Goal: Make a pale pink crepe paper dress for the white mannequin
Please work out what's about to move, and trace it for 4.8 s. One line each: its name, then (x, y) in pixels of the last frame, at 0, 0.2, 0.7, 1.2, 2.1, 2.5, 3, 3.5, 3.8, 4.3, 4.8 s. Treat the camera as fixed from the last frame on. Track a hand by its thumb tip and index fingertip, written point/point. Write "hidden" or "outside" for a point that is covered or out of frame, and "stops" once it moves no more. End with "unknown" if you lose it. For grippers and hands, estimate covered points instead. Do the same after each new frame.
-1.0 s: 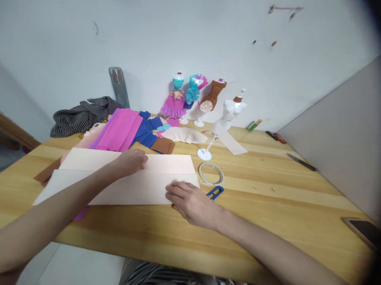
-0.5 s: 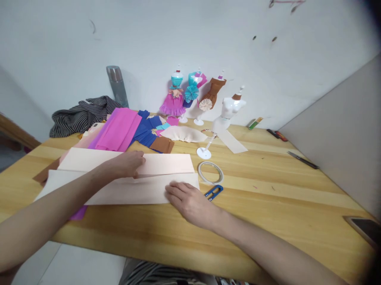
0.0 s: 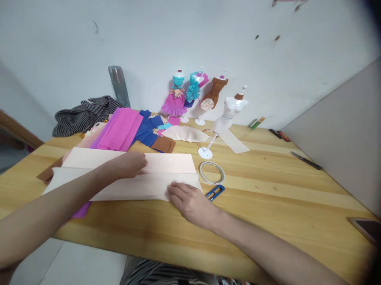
large pale pink crepe paper sheet: (130, 180) (130, 181) (130, 180) (129, 174) (129, 175) (128, 161) (128, 162) (132, 168) (131, 168) (125, 160) (126, 162)
blue thread snips: (215, 192) (215, 192) (215, 192) (215, 192) (215, 192) (215, 192) (215, 192) (215, 192) (215, 192) (215, 192) (207, 196)
left hand: (141, 171)/(139, 170) (142, 172)/(140, 171) (139, 167)/(137, 171) (138, 147)/(139, 152) (140, 141)/(141, 145) (139, 192)/(146, 177) (127, 184)/(123, 188) (135, 160)/(130, 164) (138, 160)/(139, 160) (140, 177)/(151, 168) (142, 186)/(149, 171)
right hand: (172, 200)/(169, 199) (173, 200)/(169, 200) (172, 201)/(169, 200) (175, 205)/(169, 206) (172, 205)/(170, 209) (176, 184)/(172, 189) (190, 186)/(180, 171) (192, 163)/(192, 154) (195, 168)/(191, 152) (210, 179)/(201, 176) (221, 194)/(209, 190)

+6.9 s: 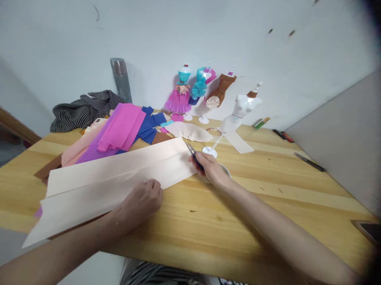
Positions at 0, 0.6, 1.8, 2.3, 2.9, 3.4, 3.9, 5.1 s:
large pale pink crepe paper sheet: (118, 180) (119, 178) (139, 202) (130, 199) (130, 211) (128, 207) (122, 204) (116, 187)
blue thread snips: (195, 158) (191, 191) (202, 227) (193, 231) (184, 226) (207, 158) (196, 141) (184, 168)
curved pale pink crepe paper piece: (190, 131) (190, 131) (190, 131) (190, 131) (190, 131) (190, 131) (193, 135) (192, 122)
left hand: (150, 193)/(152, 199) (143, 174)/(141, 170) (137, 190)/(134, 189) (125, 158)/(125, 160) (132, 185)/(134, 191) (141, 167)/(137, 170) (133, 164)/(128, 171) (153, 145)/(150, 143)
right hand: (194, 153)/(190, 163) (187, 194)/(189, 198) (207, 216)/(188, 203) (196, 215)/(185, 211) (186, 210)/(178, 208) (205, 160)/(197, 155) (199, 144)/(197, 143) (187, 169)/(173, 165)

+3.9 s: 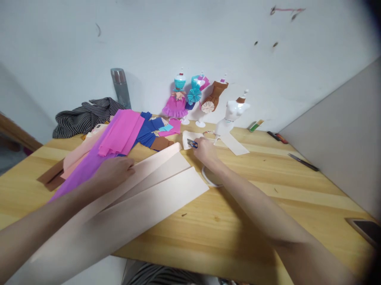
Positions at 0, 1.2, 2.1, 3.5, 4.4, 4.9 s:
large pale pink crepe paper sheet: (122, 206) (116, 189) (118, 188) (119, 177) (113, 182) (122, 194)
blue thread snips: (192, 143) (181, 170) (179, 152) (173, 201) (181, 178) (204, 232)
curved pale pink crepe paper piece: (189, 139) (188, 127) stops
left hand: (133, 167)/(128, 174) (152, 149)/(149, 147) (150, 155)/(147, 155) (149, 147)/(148, 146) (153, 179)/(154, 175) (150, 219)/(154, 219)
right hand: (196, 147)/(194, 146) (184, 171)/(171, 167) (181, 152)/(175, 147) (173, 194)/(166, 195) (183, 175)/(178, 175) (204, 216)/(194, 211)

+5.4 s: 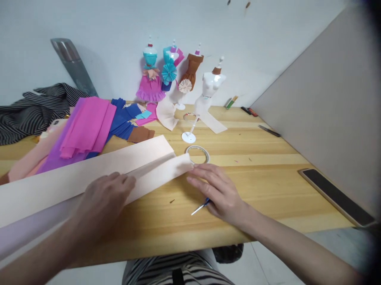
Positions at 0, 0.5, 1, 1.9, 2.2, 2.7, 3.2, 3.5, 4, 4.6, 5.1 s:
large pale pink crepe paper sheet: (92, 184) (93, 188) (93, 188) (98, 190) (97, 189) (95, 190) (97, 191) (99, 194) (94, 182) (95, 179) (91, 181)
blue thread snips: (202, 206) (165, 226) (153, 202) (152, 206) (157, 196) (171, 182) (172, 183) (162, 187) (164, 192) (168, 189) (166, 232)
left hand: (122, 184)/(126, 190) (127, 173)/(127, 172) (128, 173)/(125, 175) (120, 164)/(120, 165) (120, 168)/(122, 164) (120, 167)/(121, 164) (123, 165)/(120, 166) (122, 163)/(119, 168) (102, 138)/(107, 140) (133, 204)/(130, 203) (129, 208)/(132, 216)
right hand: (200, 188)/(187, 181) (160, 208)/(155, 206) (153, 191)/(145, 188) (151, 193)/(144, 191) (156, 190)/(144, 192) (166, 189)/(168, 191) (173, 181)/(159, 180) (165, 178)/(161, 179) (165, 182)/(162, 182) (171, 186)/(163, 187) (154, 217)/(151, 224)

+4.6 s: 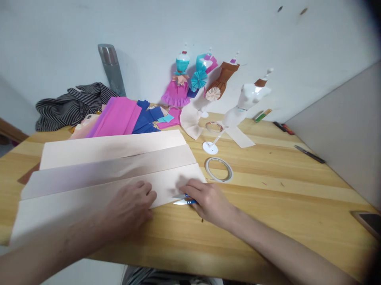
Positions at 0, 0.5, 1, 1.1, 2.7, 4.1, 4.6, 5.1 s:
blue thread snips: (186, 199) (184, 248) (176, 245) (175, 248) (225, 132) (202, 175) (196, 173) (195, 174)
white mini mannequin: (242, 108) (242, 108) (242, 108) (242, 108) (220, 96) (169, 189) (168, 196) (167, 197)
left hand: (148, 206)/(145, 205) (145, 211)/(147, 219) (150, 213)/(150, 222) (153, 215)/(152, 223) (160, 189)/(165, 185) (161, 241)/(164, 252) (163, 244)/(167, 252) (163, 235)/(168, 225)
right hand: (190, 196)/(180, 196) (174, 229)/(167, 234) (168, 223)/(162, 230) (166, 223)/(160, 234) (205, 136)/(213, 141) (203, 182)/(209, 185) (203, 185)/(204, 183) (201, 184)/(202, 184)

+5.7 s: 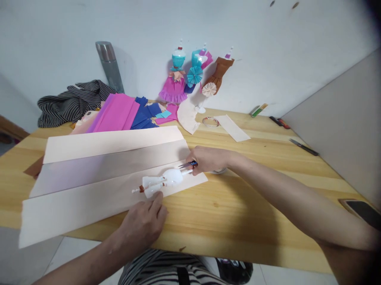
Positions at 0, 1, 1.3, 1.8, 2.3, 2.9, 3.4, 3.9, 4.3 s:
blue thread snips: (189, 164) (223, 127) (234, 128) (236, 130) (226, 172) (184, 231) (181, 226) stops
white mini mannequin: (164, 180) (205, 99) (237, 99) (247, 101) (237, 106) stops
left hand: (162, 211)/(161, 213) (165, 211)/(163, 213) (169, 209)/(165, 213) (168, 208)/(165, 213) (167, 209)/(164, 215) (160, 211)/(156, 220) (149, 203)/(152, 209) (153, 198)/(153, 208) (154, 197)/(158, 196)
right hand: (196, 173)/(196, 173) (211, 130)/(217, 133) (223, 129)/(226, 133) (224, 129)/(226, 130) (221, 160)/(215, 163) (169, 205)/(167, 221) (171, 202)/(164, 217) (171, 204)/(163, 220) (168, 202)/(163, 216)

